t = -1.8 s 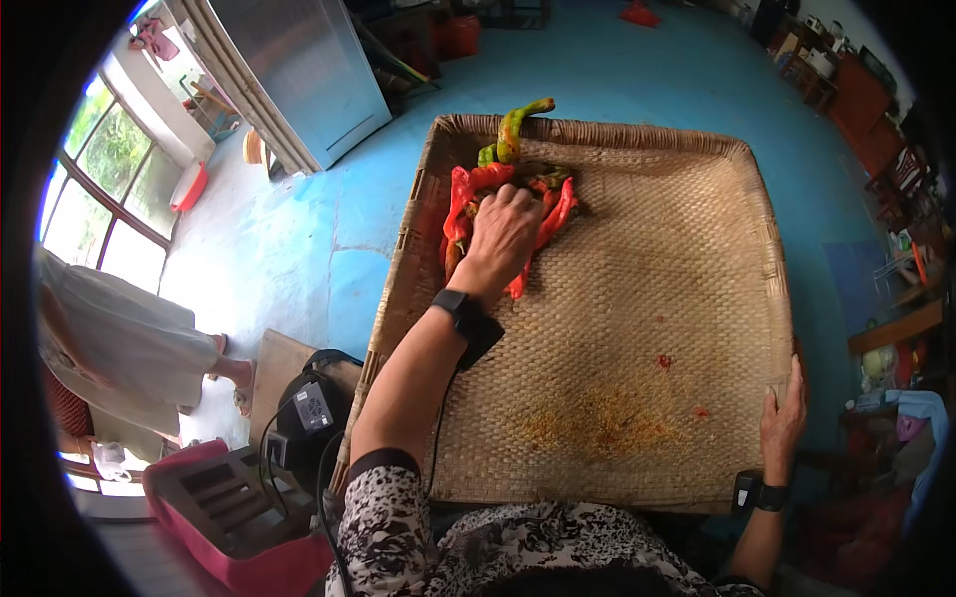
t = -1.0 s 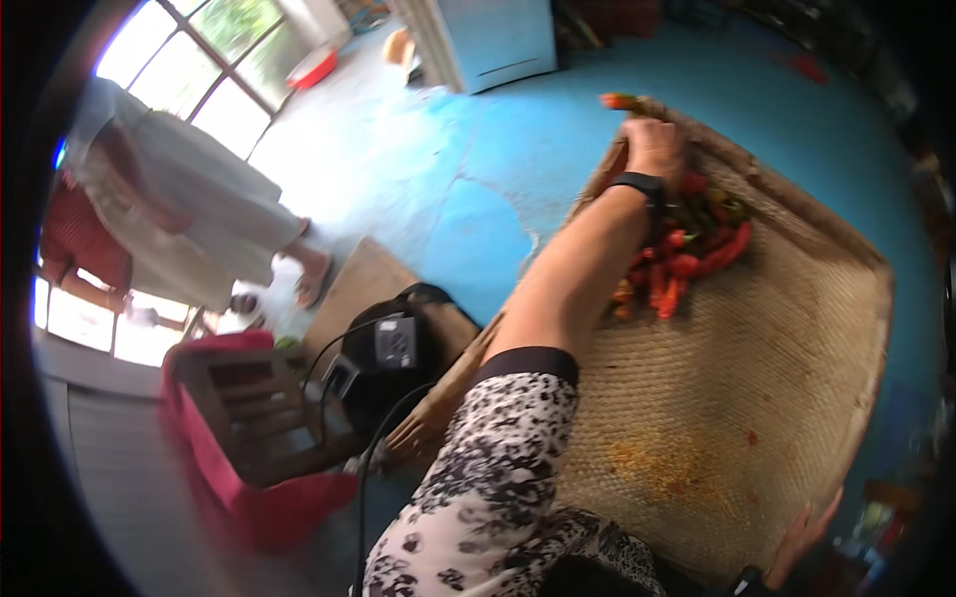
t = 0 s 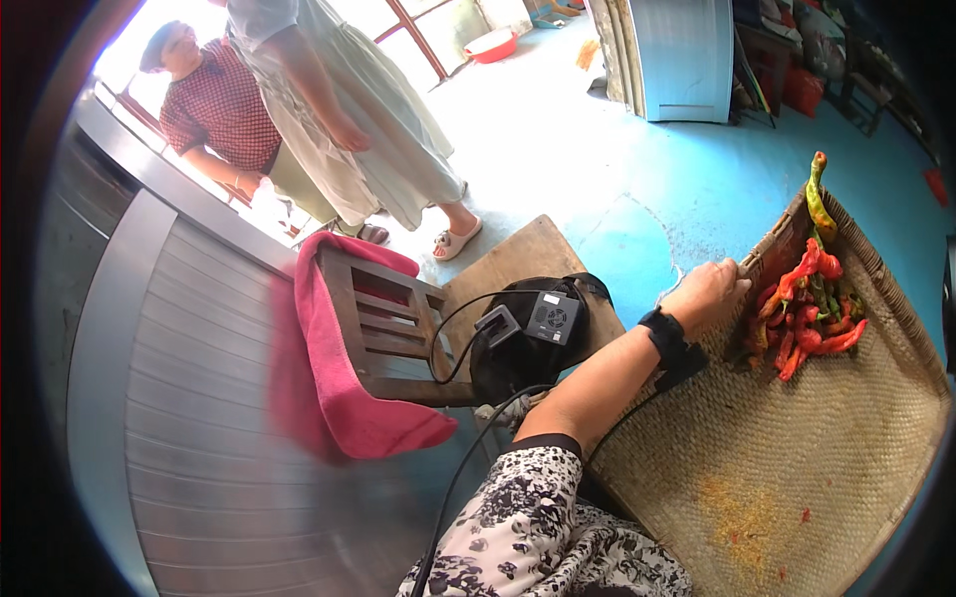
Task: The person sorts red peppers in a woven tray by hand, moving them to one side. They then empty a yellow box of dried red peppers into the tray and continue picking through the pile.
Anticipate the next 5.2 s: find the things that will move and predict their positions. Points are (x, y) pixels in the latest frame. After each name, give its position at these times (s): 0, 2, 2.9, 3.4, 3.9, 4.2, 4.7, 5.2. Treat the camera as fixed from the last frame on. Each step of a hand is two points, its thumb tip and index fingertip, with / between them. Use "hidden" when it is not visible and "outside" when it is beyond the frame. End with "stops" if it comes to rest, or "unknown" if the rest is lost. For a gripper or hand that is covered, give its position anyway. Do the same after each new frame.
woven tray: (777, 410) (803, 423) (805, 425) (801, 443) (809, 436) stops
left hand: (740, 278)/(726, 273) (741, 293)/(720, 285) (729, 284)/(718, 277) (728, 286)/(717, 278) (721, 281)/(704, 276) (730, 289)/(713, 280) stops

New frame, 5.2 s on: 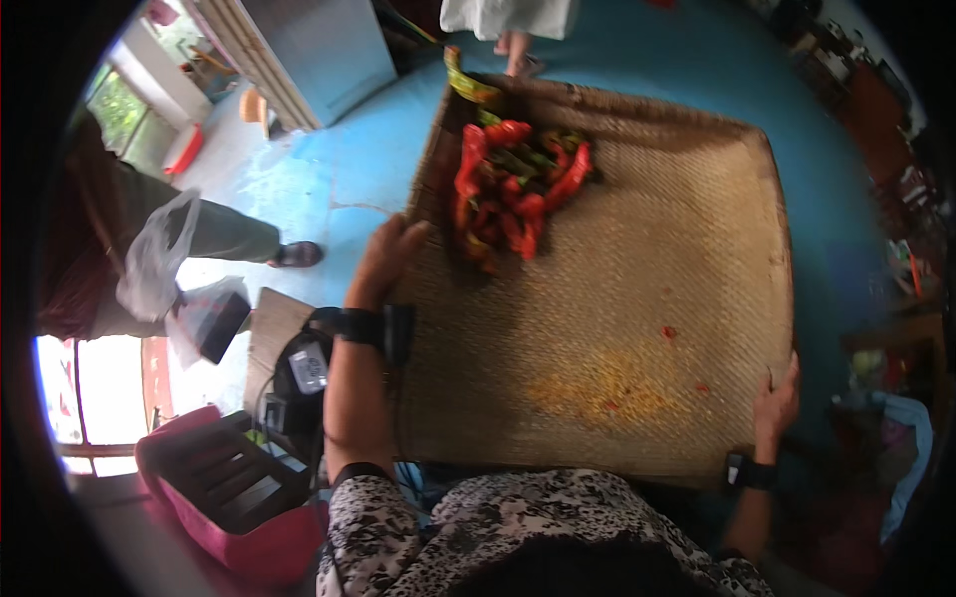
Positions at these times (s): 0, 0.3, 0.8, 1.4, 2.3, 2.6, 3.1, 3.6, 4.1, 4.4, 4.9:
woven tray: (600, 281) (603, 282) (572, 289) (571, 275) (617, 275) (616, 269) (631, 245) stops
left hand: (425, 222)/(410, 230) (422, 218)/(421, 225) (434, 217)/(417, 228) (440, 211)/(422, 217) (413, 220)/(411, 225) (421, 228)/(423, 220) stops
right hand: (768, 372)/(794, 349) (770, 371)/(799, 349) (777, 361)/(801, 341) (778, 354)/(804, 335) (759, 365)/(791, 345) (755, 375)/(787, 354) (762, 361)/(786, 347) (764, 362)/(786, 347) (762, 358)/(785, 345) (759, 360)/(784, 347) (757, 369)/(788, 346)

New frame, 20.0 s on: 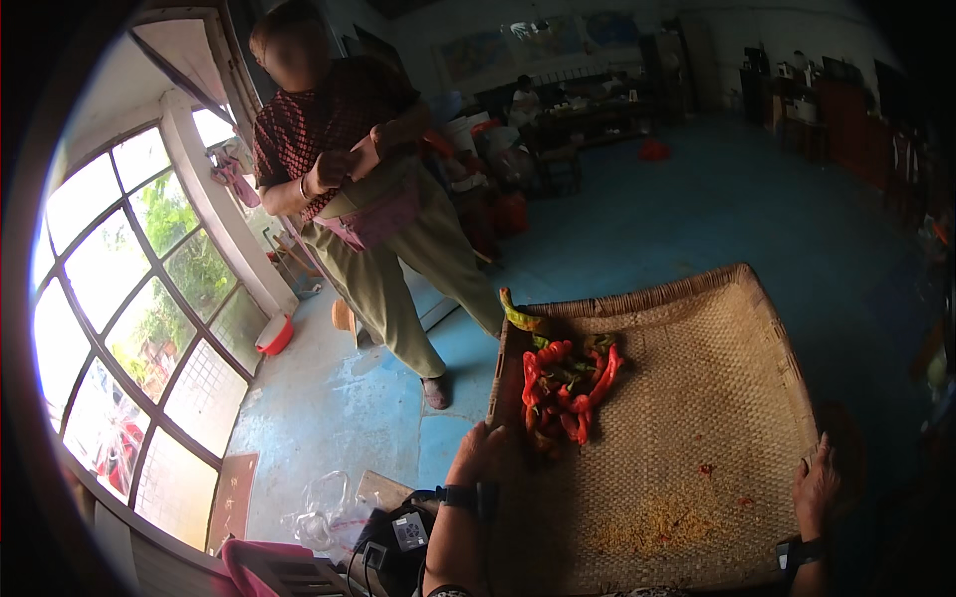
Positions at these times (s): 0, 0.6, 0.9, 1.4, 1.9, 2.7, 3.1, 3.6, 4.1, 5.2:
woven tray: (648, 421) (646, 423) (647, 431) (669, 430) (663, 429) (653, 427) stops
left hand: (501, 441)/(503, 425) (500, 433)/(494, 429) (496, 427)/(490, 432) stops
right hand: (805, 463)/(830, 428) (804, 466)/(828, 430) (801, 465)/(825, 430) (802, 462)/(828, 431) (757, 443)/(769, 412) (767, 419)/(748, 404) stops

